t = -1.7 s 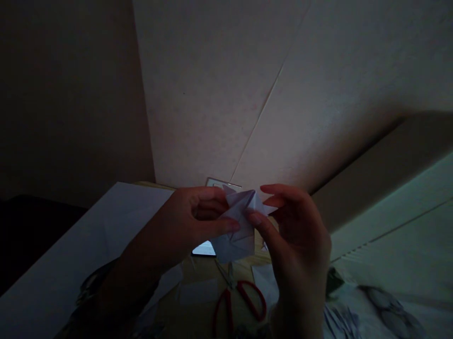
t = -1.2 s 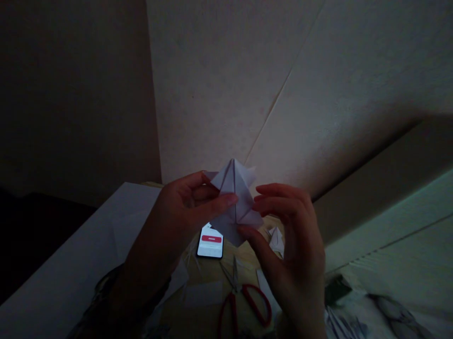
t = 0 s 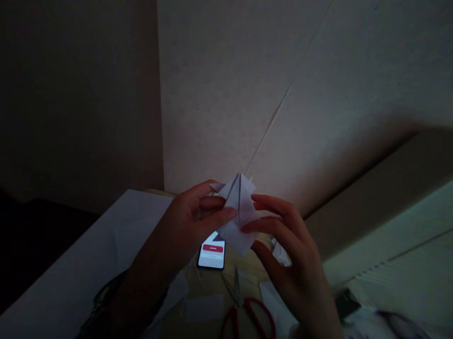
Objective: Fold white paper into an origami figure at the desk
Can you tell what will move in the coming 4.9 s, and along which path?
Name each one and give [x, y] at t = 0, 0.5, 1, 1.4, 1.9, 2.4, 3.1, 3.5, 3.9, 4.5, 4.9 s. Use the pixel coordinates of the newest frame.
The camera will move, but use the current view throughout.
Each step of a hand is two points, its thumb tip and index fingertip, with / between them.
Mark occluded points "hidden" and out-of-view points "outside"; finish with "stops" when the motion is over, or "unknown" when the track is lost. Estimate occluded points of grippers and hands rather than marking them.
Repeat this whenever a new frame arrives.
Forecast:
white paper origami figure: [238, 212] [242, 212] [245, 213] [247, 211] [251, 209] [252, 206] [249, 205] [249, 204] [253, 205] stops
left hand: [247, 209]/[239, 197] [252, 228]/[243, 200] [248, 224]/[240, 203] [251, 229]/[237, 208] [248, 232]/[244, 213] [249, 238]/[240, 200] [248, 234]/[238, 217] [244, 235]/[240, 201] [246, 230]/[240, 202] [246, 223]/[241, 201] [243, 222]/[239, 206]
right hand: [250, 238]/[241, 235] [252, 238]/[245, 237] [249, 239]/[245, 240] [252, 237]/[251, 243] [261, 235]/[259, 243] [262, 226]/[264, 241] [260, 233]/[262, 240] [262, 231]/[262, 239] [259, 230]/[260, 241] [258, 227]/[258, 234] [260, 224]/[258, 232]

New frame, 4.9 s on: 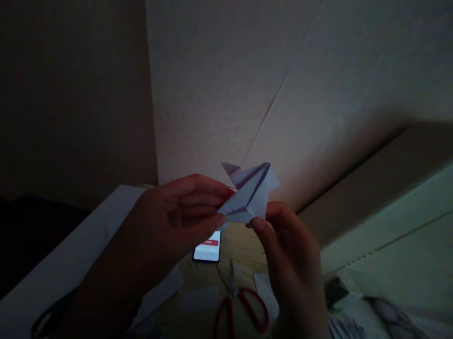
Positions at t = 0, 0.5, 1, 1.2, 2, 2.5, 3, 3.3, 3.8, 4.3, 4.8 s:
white paper origami figure: [248, 195] [244, 193] [249, 196] [260, 197] [245, 206] [242, 203] [247, 207] [251, 207] [252, 209] [250, 206] [248, 207]
left hand: [236, 214]/[232, 199] [235, 211]/[234, 196] [232, 212]/[233, 199] [240, 217]/[241, 202] [236, 218]/[237, 218] [230, 206]/[241, 182] [246, 223]/[252, 183] [244, 224]/[256, 191] [244, 228]/[257, 197] [236, 222]/[255, 196] [237, 220]/[257, 202]
right hand: [253, 216]/[251, 225] [242, 219]/[243, 228] [243, 218]/[242, 226] [244, 219]/[247, 229] [259, 216]/[261, 192] [251, 217]/[251, 219] [256, 220]/[259, 228] [255, 222]/[257, 222] [249, 227]/[250, 230] [245, 222]/[251, 228] [245, 220]/[251, 229]

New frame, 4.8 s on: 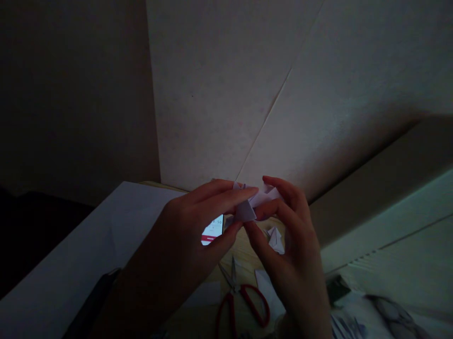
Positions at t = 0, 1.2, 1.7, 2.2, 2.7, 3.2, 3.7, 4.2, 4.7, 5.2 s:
white paper origami figure: [251, 203] [256, 204] [257, 205] [257, 205] [245, 207] [248, 210] [245, 209] [249, 215] [252, 231] [253, 241]
left hand: [240, 217]/[260, 199] [242, 212]/[257, 203] [242, 214]/[256, 206] [245, 213]/[259, 207] [231, 219]/[249, 181] [232, 214]/[254, 194] [239, 213]/[251, 198] [246, 213]/[252, 203] [249, 218]/[252, 207] [251, 220]/[257, 211]
right hand: [248, 217]/[253, 226] [256, 218]/[256, 220] [256, 221]/[259, 230] [255, 220]/[258, 230] [265, 216]/[262, 206] [262, 218]/[264, 204] [255, 217]/[257, 201] [269, 222]/[262, 208] unknown

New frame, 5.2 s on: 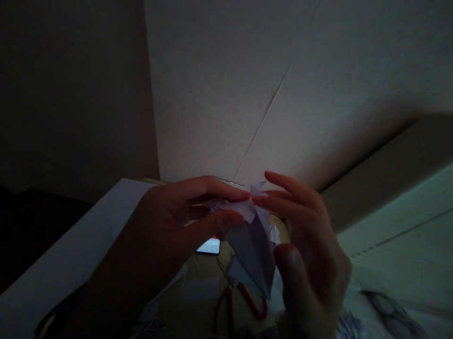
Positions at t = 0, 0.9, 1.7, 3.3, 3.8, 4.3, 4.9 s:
white paper origami figure: [250, 231] [246, 255] [249, 244] [264, 263] [261, 262] [261, 261] [249, 205]
left hand: [248, 211]/[254, 201] [247, 236]/[256, 230] [246, 224]/[260, 214] [268, 241]/[275, 231] [261, 232]/[271, 223] [269, 238]/[270, 223] [248, 209]/[248, 196]

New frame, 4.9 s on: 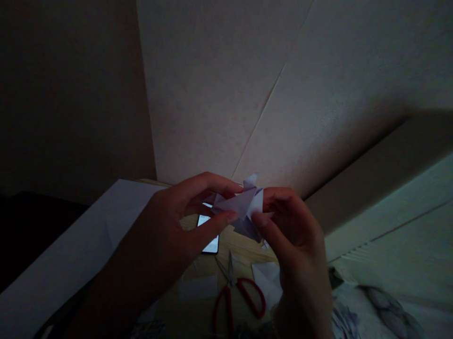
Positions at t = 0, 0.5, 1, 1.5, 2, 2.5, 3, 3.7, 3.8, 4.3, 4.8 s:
white paper origami figure: [244, 205] [240, 197] [240, 200] [243, 208] [242, 211] [241, 206] [240, 208] [245, 211] [244, 213] [244, 212] [249, 210]
left hand: [243, 209]/[243, 196] [242, 203]/[238, 196] [242, 206]/[237, 197] [240, 205]/[228, 175] [242, 208]/[234, 188] [241, 207]/[236, 174] [231, 207]/[223, 166] [236, 204]/[244, 195] [236, 204]/[243, 196] [238, 208]/[246, 196] [238, 203]/[234, 207]
right hand: [250, 210]/[253, 205] [248, 206]/[245, 198] [247, 205]/[246, 209] [252, 209]/[256, 215] [248, 213]/[256, 226] [252, 209]/[253, 226] [251, 211]/[253, 230] [258, 210]/[256, 227] [257, 211]/[256, 228] [257, 210]/[256, 227] [255, 206]/[253, 219]

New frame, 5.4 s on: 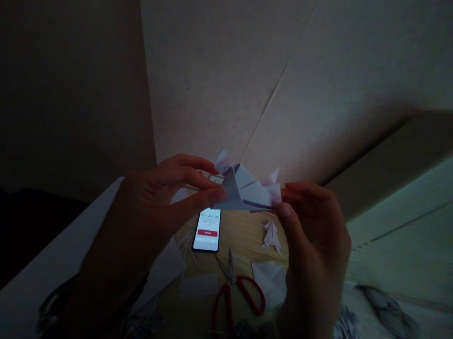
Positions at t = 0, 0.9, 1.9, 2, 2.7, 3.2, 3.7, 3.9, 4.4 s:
white paper origami figure: [244, 189] [249, 195] [236, 196] [236, 191] [253, 190] [254, 193] [249, 192] [243, 196] [242, 206]
left hand: [224, 186]/[219, 198] [232, 192]/[227, 200] [225, 199]/[227, 199] [225, 197]/[221, 195] [239, 202]/[225, 205] [245, 202]/[235, 200] [245, 204]/[231, 197] [245, 203]/[241, 199] [245, 210]/[240, 206]
right hand: [275, 197]/[288, 189] [270, 210]/[273, 191] [276, 200]/[286, 187] [276, 199]/[275, 200] [247, 211]/[256, 229] [251, 211]/[255, 219] [242, 214]/[251, 221] [238, 217]/[248, 226] [250, 212]/[251, 230]

